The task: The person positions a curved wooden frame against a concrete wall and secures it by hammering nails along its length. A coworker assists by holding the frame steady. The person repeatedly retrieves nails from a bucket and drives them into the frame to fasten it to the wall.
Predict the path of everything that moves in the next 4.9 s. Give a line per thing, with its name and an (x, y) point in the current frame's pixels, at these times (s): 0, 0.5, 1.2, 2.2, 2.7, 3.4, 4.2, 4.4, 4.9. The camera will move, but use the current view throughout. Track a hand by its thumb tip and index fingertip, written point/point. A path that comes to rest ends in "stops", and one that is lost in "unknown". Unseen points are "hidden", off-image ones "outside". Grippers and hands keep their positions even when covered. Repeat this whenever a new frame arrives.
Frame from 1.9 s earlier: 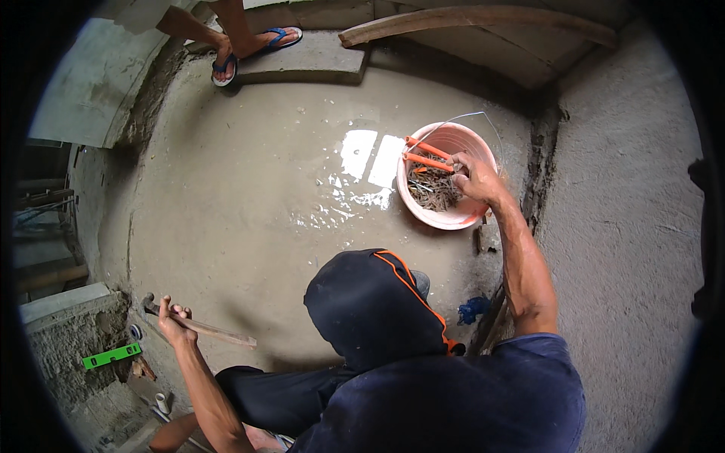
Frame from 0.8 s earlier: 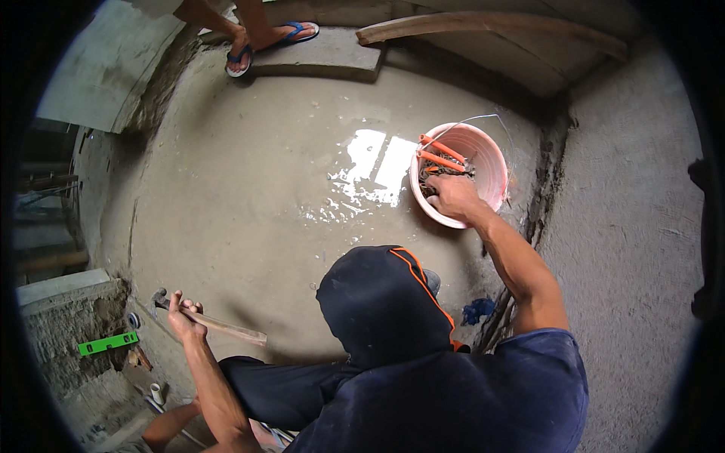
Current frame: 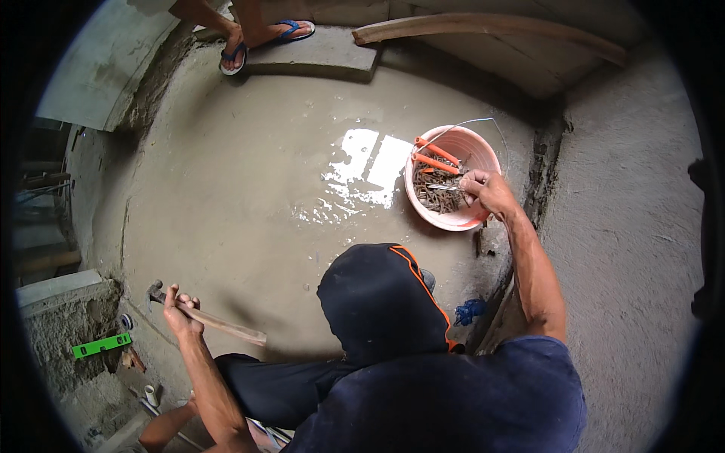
claw hammer with wooden handle: (203, 317) (193, 291) (159, 310) (181, 434) outside outside outside outside outside
metal nails: (445, 187) hidden hidden hidden hidden outside hidden hidden hidden
left hand: (167, 288)/(174, 287) (168, 265)/(173, 250) (151, 314)/(184, 298) (196, 433)/(193, 433) outside outside unknown
right hand: (463, 183)/(465, 189) (389, 173)/(394, 171) (191, 317)/(191, 315) (173, 445)/(170, 429) outside outside outside outside outside

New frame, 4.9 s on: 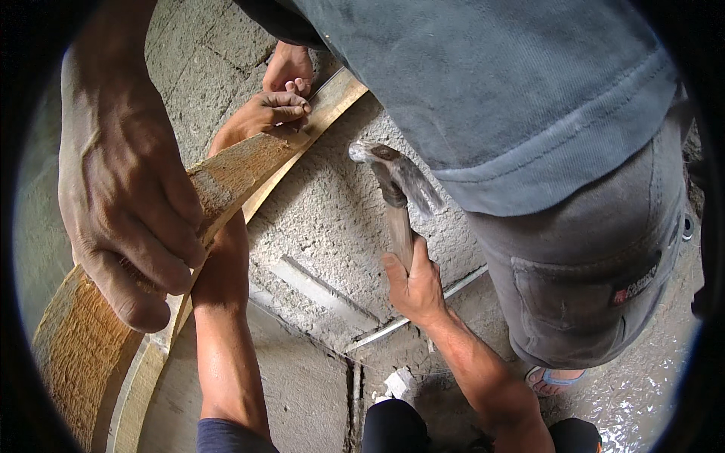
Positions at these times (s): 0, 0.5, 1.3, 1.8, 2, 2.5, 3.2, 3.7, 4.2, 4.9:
claw hammer with wooden handle: (400, 224) (360, 165) (388, 141) (408, 194) (426, 216) (419, 213) (391, 155) (429, 151) (397, 136) (347, 111)
left hand: (304, 105)/(309, 111) (304, 111)/(308, 116) (304, 125)/(306, 125) (296, 112)/(302, 109) (271, 127)/(266, 110) (314, 150)/(291, 134) stops
right hand: (383, 257)/(400, 228) (365, 190)/(376, 164) (367, 183)/(382, 165) (408, 233)/(417, 207) (423, 247)/(432, 222) (419, 247)/(429, 223) (365, 199)/(381, 180) (372, 185)/(385, 167) (384, 176)/(398, 156) (319, 116)/(323, 114)

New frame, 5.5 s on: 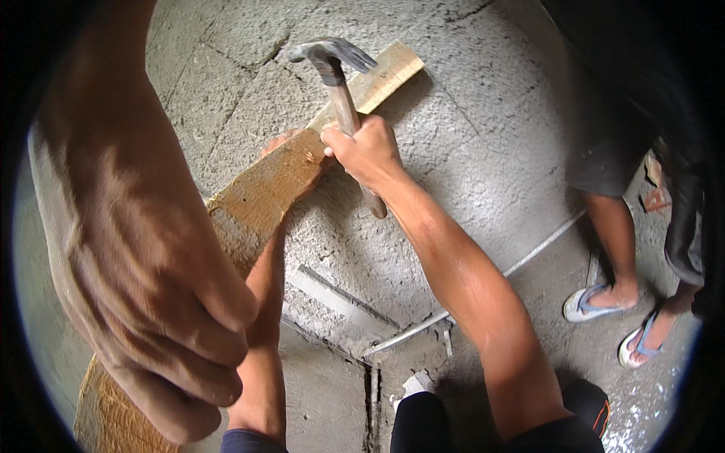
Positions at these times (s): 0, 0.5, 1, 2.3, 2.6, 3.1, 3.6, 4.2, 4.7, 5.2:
claw hammer with wooden handle: (347, 117) (352, 116) (368, 124) (450, 167) (424, 196) (465, 249) (459, 261) (454, 186) (519, 213) (537, 215)
left hand: (316, 154)/(306, 138) (317, 132)/(329, 129) (323, 135)/(324, 135) (322, 135)/(324, 135) (323, 133)/(322, 132) (332, 162)/(312, 141) (328, 155)/(306, 140) (326, 155)/(309, 146) (322, 154)/(306, 142) (329, 156)/(313, 141)
right hand: (328, 133)/(338, 148) (332, 132)/(334, 140) (353, 137)/(369, 120) (407, 210)/(418, 199) (412, 237)/(425, 226) (455, 281)/(464, 268) (450, 287)/(458, 274) (401, 228)/(413, 206) (410, 220)/(415, 203) (420, 218)/(418, 210)

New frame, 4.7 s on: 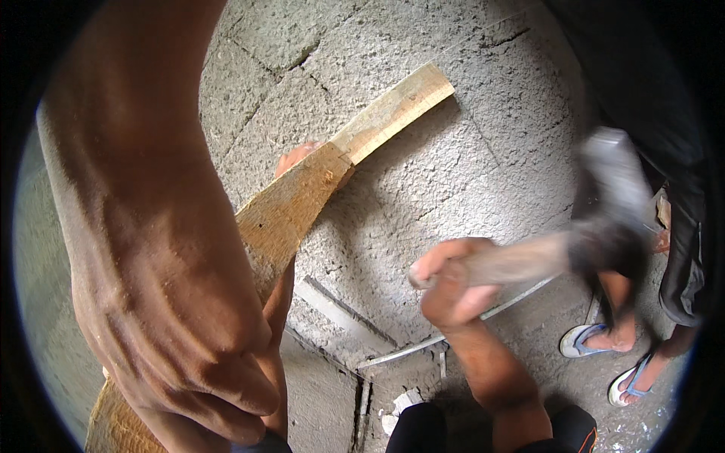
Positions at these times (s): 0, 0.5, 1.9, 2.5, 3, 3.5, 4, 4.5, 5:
claw hammer with wooden handle: (532, 258) (550, 263) (501, 218) (437, 206) (394, 208) (541, 297) (550, 287) (551, 279) (409, 204)
left hand: (340, 168)/(325, 153) (347, 171)/(332, 154) (344, 169)/(328, 154) (354, 170)/(338, 156) (357, 172)/(340, 160) (361, 173)/(344, 158) (361, 175)/(345, 156) (360, 178)/(345, 156) (362, 172)/(347, 147)
right hand: (425, 254)/(432, 237) (436, 255)/(434, 245) (446, 248)/(444, 244) (419, 246)/(433, 231) (393, 245)/(406, 233) (438, 256)/(437, 242) (431, 246)/(430, 243) (429, 243)/(429, 236) (405, 231)/(409, 228)

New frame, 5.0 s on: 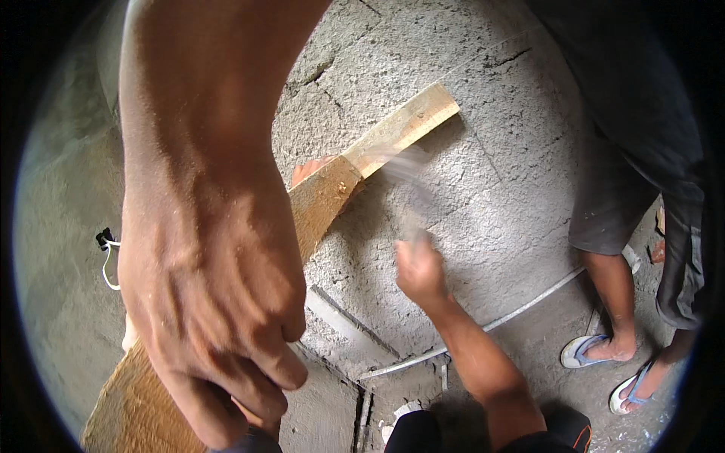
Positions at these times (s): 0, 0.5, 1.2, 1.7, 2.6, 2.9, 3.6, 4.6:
claw hammer with wooden handle: (416, 215) (439, 339) (449, 385) (462, 348) (446, 304) (361, 259) (367, 229) (360, 243)
left hand: (371, 185)/(357, 161) (343, 192)/(328, 174) (404, 335)/(406, 325) (316, 201)/(323, 189) (331, 177)/(346, 176) (359, 177)/(355, 174) (368, 174)/(359, 165) (339, 206)/(326, 194)
right hand: (411, 241)/(415, 238) (435, 363)/(447, 354) (447, 412)/(458, 405) (458, 384)/(464, 363) (446, 345)/(454, 316) (383, 290)/(371, 265) (386, 257)/(385, 236) (386, 269)/(387, 253)

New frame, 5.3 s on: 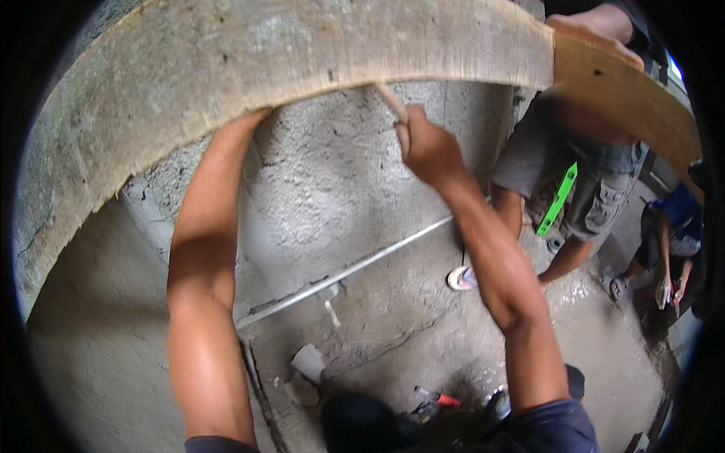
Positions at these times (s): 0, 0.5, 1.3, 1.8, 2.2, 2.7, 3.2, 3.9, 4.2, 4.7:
claw hammer with wooden handle: (389, 100) (357, 115) (383, 103) (359, 103) (363, 126) (390, 105) (359, 155) (389, 108) (368, 149) (389, 112)
right hand: (397, 126)/(402, 121) (400, 125)/(405, 119) (392, 125)/(400, 119) (381, 137)/(390, 123) (384, 140)/(397, 133) (390, 127)/(405, 129) (385, 135)/(397, 129) (380, 137)/(392, 130) (378, 141)/(389, 136) (385, 125)/(400, 124)

